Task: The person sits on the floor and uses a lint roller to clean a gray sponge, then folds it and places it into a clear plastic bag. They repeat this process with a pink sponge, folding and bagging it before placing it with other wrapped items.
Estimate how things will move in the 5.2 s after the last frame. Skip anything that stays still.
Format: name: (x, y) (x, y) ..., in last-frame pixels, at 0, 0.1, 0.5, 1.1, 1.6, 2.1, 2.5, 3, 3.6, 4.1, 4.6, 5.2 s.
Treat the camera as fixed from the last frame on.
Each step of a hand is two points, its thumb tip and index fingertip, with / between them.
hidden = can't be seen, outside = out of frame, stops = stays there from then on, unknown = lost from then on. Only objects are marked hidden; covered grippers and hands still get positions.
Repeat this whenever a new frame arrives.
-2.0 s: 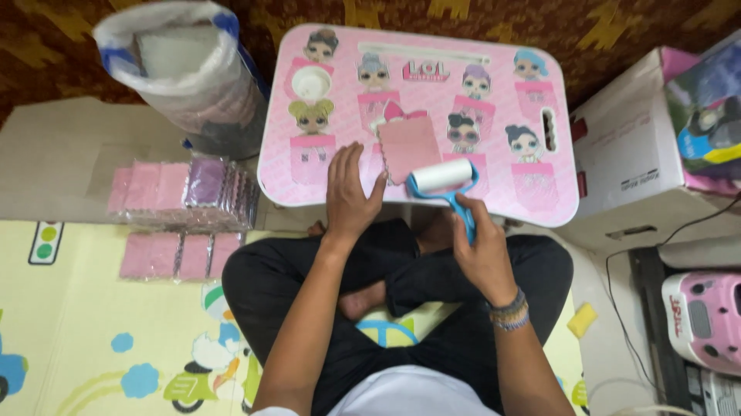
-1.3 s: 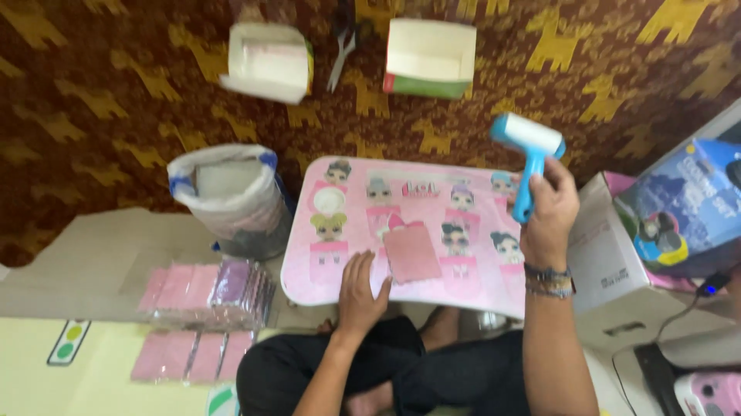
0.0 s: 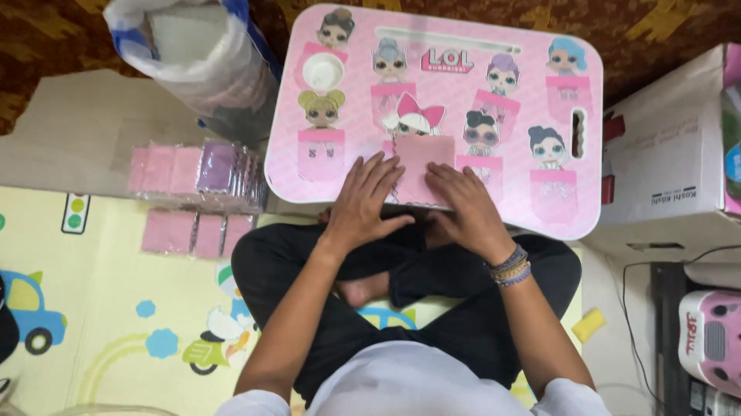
left hand: (413, 223)/(405, 168) (407, 219)/(408, 173) (411, 186)/(396, 182) (407, 175)/(394, 178) (405, 173)/(394, 179) (404, 178)/(394, 178) (404, 172)/(394, 176) (402, 169)/(398, 146) (413, 181)/(405, 171) (420, 196)/(415, 171) stops
right hand: (430, 214)/(424, 173) (433, 214)/(427, 188) (442, 172)/(444, 162) (446, 169)/(457, 154) (443, 168)/(458, 154) (449, 179)/(456, 176) (446, 169)/(456, 167) (445, 166)/(444, 159) (440, 153)/(443, 138) (430, 167)/(437, 145) (461, 90)/(461, 66) outside

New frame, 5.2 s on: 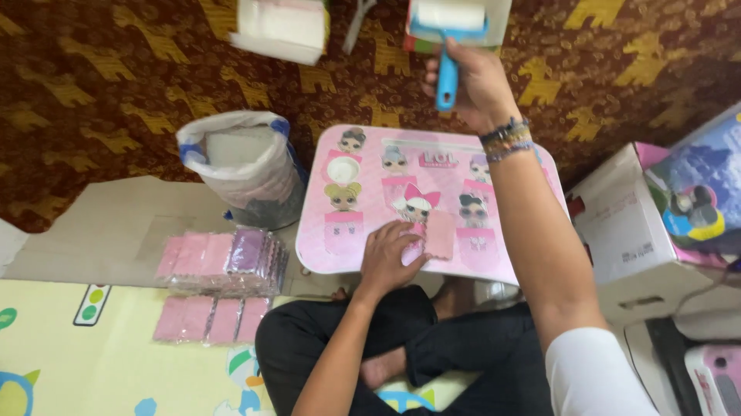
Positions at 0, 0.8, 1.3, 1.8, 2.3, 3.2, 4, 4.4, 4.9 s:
blue-handled lint roller: (448, 38) (470, 219) (451, 245) (447, 226) (455, 261) (453, 226) (520, 51) (462, 27) (453, 46)
left hand: (428, 255)/(421, 239) (419, 245)/(411, 225) (407, 240)/(406, 220) (410, 241)/(408, 219) (410, 239)/(407, 220) (429, 251)/(408, 219) stops
right hand: (445, 41)/(436, 55) (474, 240)/(460, 235) (454, 262)/(441, 260) (449, 237)/(439, 237) (460, 279)/(446, 277) (455, 238)/(444, 239) (509, 80)/(494, 74) (463, 40)/(446, 40) (500, 107)/(441, 126)

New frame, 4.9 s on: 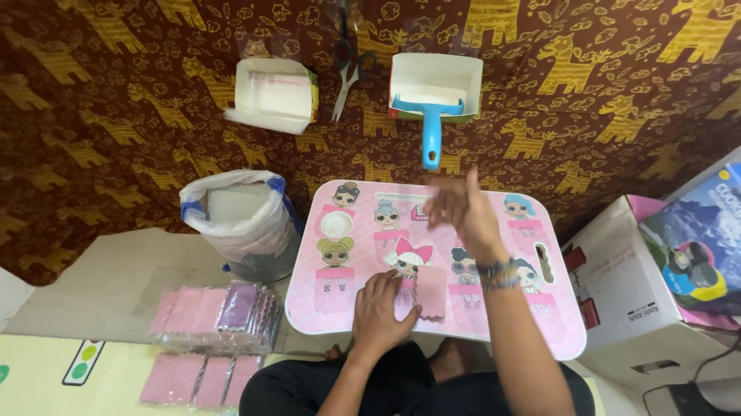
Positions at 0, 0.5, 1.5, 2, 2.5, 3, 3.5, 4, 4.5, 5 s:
small clear plastic bag: hidden hidden hidden hidden hidden hidden (282, 123) (364, 252) (415, 365) (452, 402)
left hand: (418, 307)/(401, 279) (415, 314)/(400, 286) (417, 309)/(401, 286) (415, 306)/(402, 282) (283, 155)/(277, 130) (266, 116)/(278, 130) (262, 112)/(273, 115) (354, 239)/(358, 247) (411, 390)/(416, 403) outside/(420, 354)
right hand: (476, 172)/(423, 188) (493, 286)/(478, 282) (444, 372)/(466, 319) (443, 368)/(470, 321) (446, 369)/(471, 319) (445, 369)/(473, 322) (444, 370)/(471, 323) (433, 385)/(423, 329) (452, 332)/(460, 296) (469, 382)/(482, 366)

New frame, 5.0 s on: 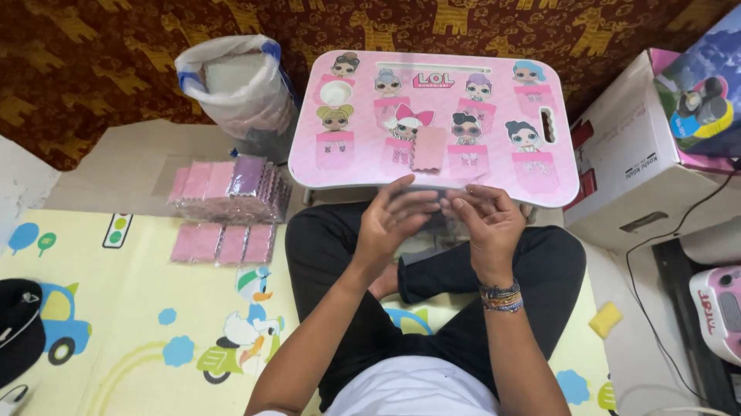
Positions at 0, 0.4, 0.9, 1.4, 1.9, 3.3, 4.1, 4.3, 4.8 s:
pink cloth with scalloped edges: (430, 149) (430, 149) (430, 149) (423, 136) (407, 151) (524, 76) (478, 119) (484, 120) (482, 125)
small clear plastic bag: (438, 214) (437, 238) (424, 223) (379, 231) (380, 216) (439, 89) (445, 127) (444, 132) (448, 144)
left hand: (424, 222)/(410, 174) (427, 225)/(420, 209) (404, 227)/(392, 215) (356, 225)/(346, 219) (360, 212)/(349, 206) (430, 89)/(421, 80) (426, 129)/(423, 119) (424, 133)/(421, 123) (422, 137)/(418, 123)
right hand: (455, 199)/(468, 188) (460, 218)/(463, 212) (480, 209)/(476, 206) (408, 149)/(424, 135) (402, 171)/(402, 159) (533, 76)/(561, 59) (485, 117)/(505, 104) (491, 119)/(511, 106) (489, 123)/(505, 117)

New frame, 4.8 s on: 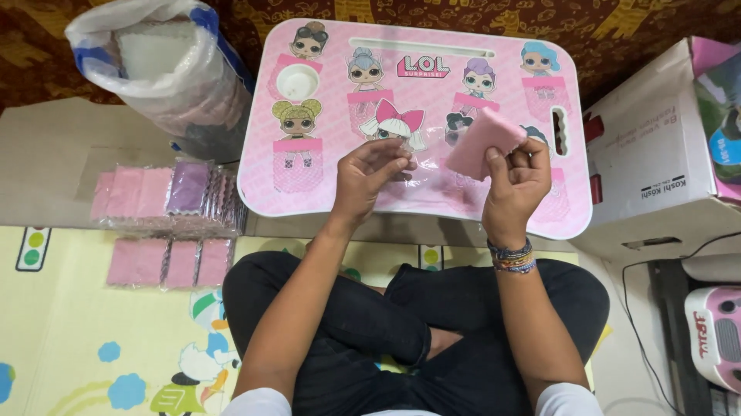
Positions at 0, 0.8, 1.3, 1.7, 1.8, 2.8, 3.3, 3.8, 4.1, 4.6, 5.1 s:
pink cloth with scalloped edges: (484, 144) (478, 150) (463, 164) (511, 137) (524, 132) (468, 151) (447, 159) (437, 166) (444, 165) (456, 175) (437, 196)
small clear plastic bag: (440, 171) (438, 164) (433, 170) (437, 173) (439, 173) (437, 170) (434, 167) (431, 167) (435, 169) (448, 175) (440, 191)
left hand: (407, 162)/(401, 141) (405, 158)/(401, 138) (408, 159)/(403, 142) (402, 154)/(401, 140) (403, 153)/(401, 140) (401, 155)/(397, 138) (397, 149)/(397, 135) (393, 148)/(403, 135) (385, 145)/(399, 132) (387, 151)/(404, 136) (386, 157)/(405, 144)
right hand: (494, 147)/(515, 140) (490, 153)/(503, 142) (479, 160)/(489, 151) (528, 142)/(546, 140) (541, 139)/(557, 139) (488, 155)/(499, 149) (461, 161)/(475, 156) (450, 170)/(461, 161) (459, 172)/(466, 164) (480, 174)/(485, 165) (466, 190)/(471, 183)

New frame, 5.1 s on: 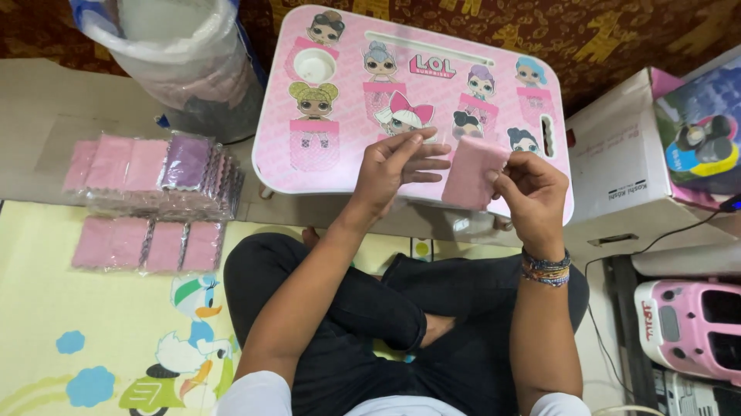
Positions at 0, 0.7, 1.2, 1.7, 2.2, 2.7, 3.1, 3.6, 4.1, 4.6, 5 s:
pink cloth with scalloped edges: (475, 173) (436, 159) (418, 146) (419, 148) (446, 111) (408, 144) (408, 144) (415, 153) (422, 160) (425, 157) (420, 161)
small clear plastic bag: (467, 173) (447, 159) (434, 143) (443, 136) (461, 104) (414, 127) (417, 127) (423, 130) (425, 142) (426, 152) (421, 159)
left hand: (420, 138)/(437, 128) (421, 146)/(420, 127) (430, 161)/(425, 137) (421, 150)/(429, 143) (398, 132)/(357, 92) (396, 130)/(392, 103) (385, 125)/(389, 108) (400, 123)/(401, 113) (408, 129)/(414, 125) (413, 138)/(411, 123) (404, 138)/(403, 125)
right hand: (490, 174)/(495, 168) (452, 157)/(464, 152) (455, 154)/(461, 120) (505, 147)/(482, 140) (478, 131)/(490, 122) (435, 146)/(438, 136) (435, 138)/(443, 120) (462, 125)/(516, 72) (450, 131)/(445, 122) (467, 129)/(455, 128) (455, 145)/(451, 141)

